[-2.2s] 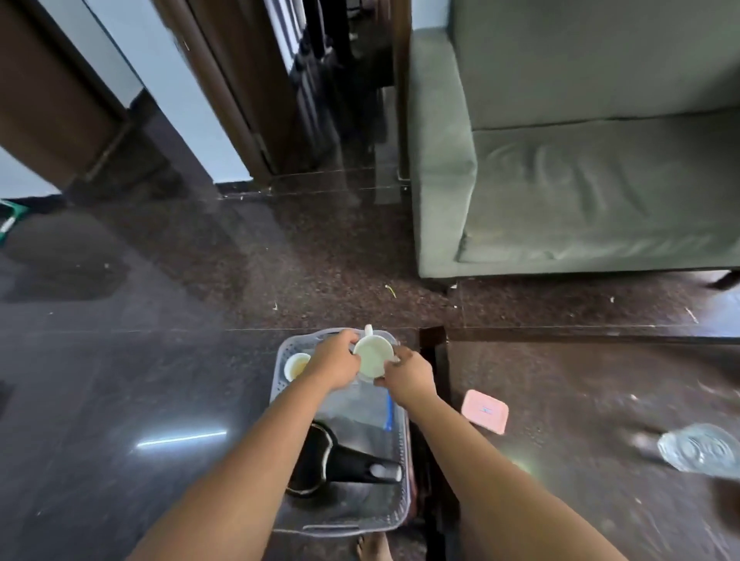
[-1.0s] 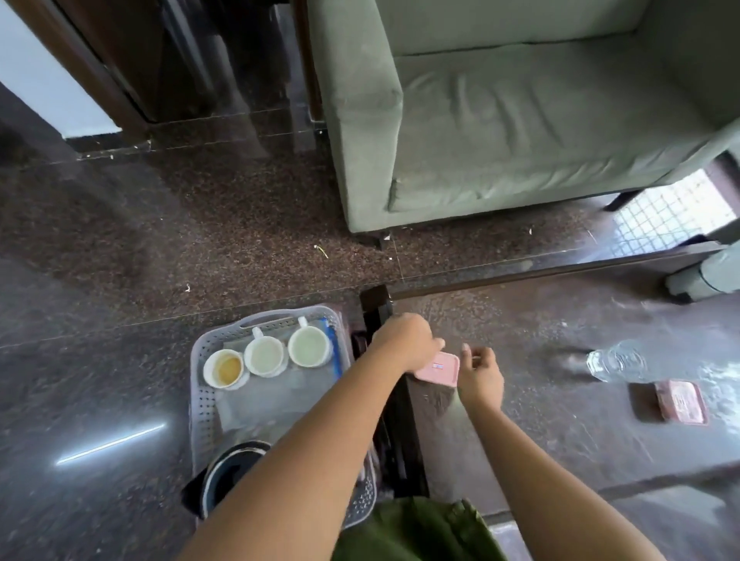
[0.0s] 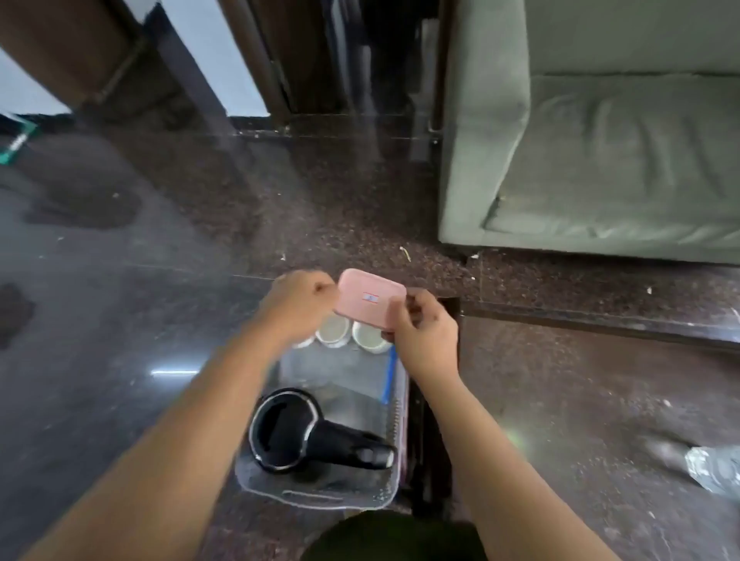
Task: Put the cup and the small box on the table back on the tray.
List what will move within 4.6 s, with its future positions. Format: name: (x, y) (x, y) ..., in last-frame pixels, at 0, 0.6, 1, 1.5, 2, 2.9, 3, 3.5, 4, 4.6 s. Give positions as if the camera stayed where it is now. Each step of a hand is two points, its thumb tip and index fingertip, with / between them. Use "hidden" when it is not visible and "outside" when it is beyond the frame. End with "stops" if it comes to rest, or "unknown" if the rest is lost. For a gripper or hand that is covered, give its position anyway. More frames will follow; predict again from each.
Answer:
small pink box: (370, 298) (302, 360) (307, 362) (304, 361) (316, 367) stops
small pink box: outside outside outside outside outside outside outside (655, 390) (365, 359) (368, 366)
left hand: (334, 286)/(336, 296) (276, 364)/(282, 367) (287, 371)/(290, 374) (287, 371)/(282, 342) (649, 444)/(627, 399) outside outside (633, 384)/(623, 349) (336, 345)/(346, 343) (354, 375)/(351, 376)
right hand: (398, 299)/(392, 300) (318, 365)/(325, 368) (323, 368)/(328, 373) (336, 374)/(336, 380) (608, 460)/(610, 462) outside outside (687, 405)/(677, 381) (392, 365)/(389, 342) (395, 369)/(393, 363)

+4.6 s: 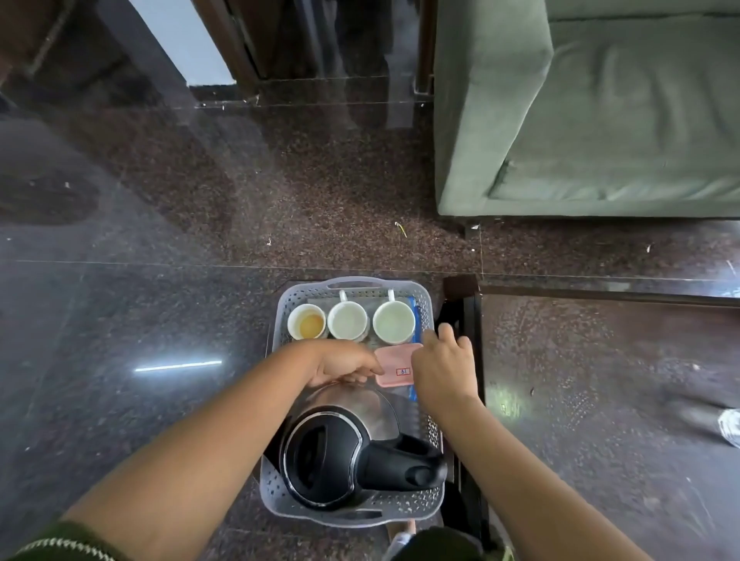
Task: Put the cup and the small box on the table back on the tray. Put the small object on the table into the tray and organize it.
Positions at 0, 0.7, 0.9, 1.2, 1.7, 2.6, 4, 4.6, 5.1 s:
yellow stick: outside outside outside outside outside outside outside outside (489, 407)
small purple object: outside outside outside outside outside outside outside outside (380, 492)
left hand: (383, 376)/(380, 377) (514, 371)/(479, 311) (735, 489)/(673, 381) outside outside outside outside outside (399, 501)/(392, 493)
right hand: (427, 364)/(422, 356) (521, 382)/(538, 367) outside outside outside outside outside outside (526, 436)/(512, 420)

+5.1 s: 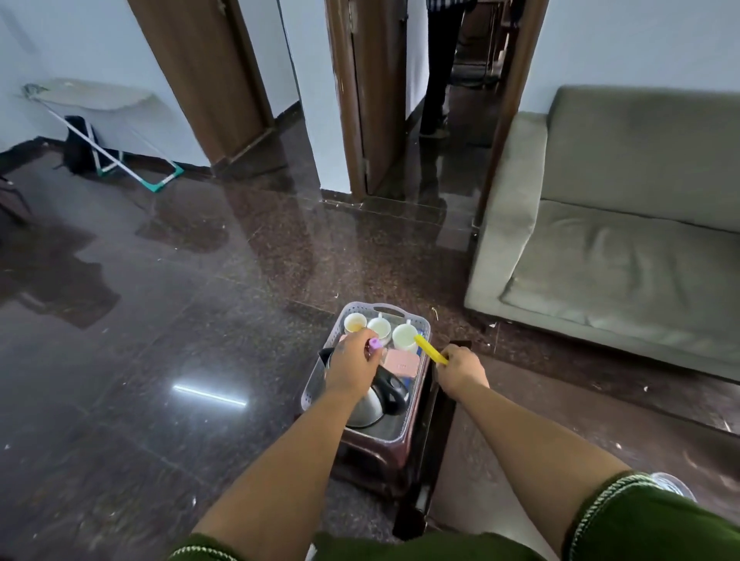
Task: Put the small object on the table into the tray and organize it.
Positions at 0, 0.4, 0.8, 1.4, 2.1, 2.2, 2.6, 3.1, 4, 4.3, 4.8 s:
yellow stick: (431, 350) (428, 323) (422, 317) (414, 340) (397, 348) (399, 346) (396, 348) (391, 349) (398, 347) (397, 347) (392, 336)
small purple object: (375, 344) (373, 308) (361, 305) (376, 342) (376, 339) (376, 339) (375, 337) hidden hidden hidden (372, 334)
left hand: (381, 348)/(379, 345) (375, 309)/(376, 310) (366, 312)/(360, 310) (379, 345)/(376, 343) (378, 347)/(379, 347) (377, 346)/(380, 343) (384, 349)/(382, 339) (376, 352)/(385, 354) (382, 350)/(386, 348) (381, 349)/(383, 348) (333, 340)/(324, 330)
right hand: (443, 365)/(441, 363) (439, 337)/(441, 333) (422, 333)/(428, 333) (415, 354)/(418, 353) (409, 365)/(410, 355) (410, 364)/(411, 353) (410, 368)/(408, 354) (414, 379)/(407, 366) (418, 376)/(424, 360) (419, 367)/(419, 364) (406, 384)/(418, 382)

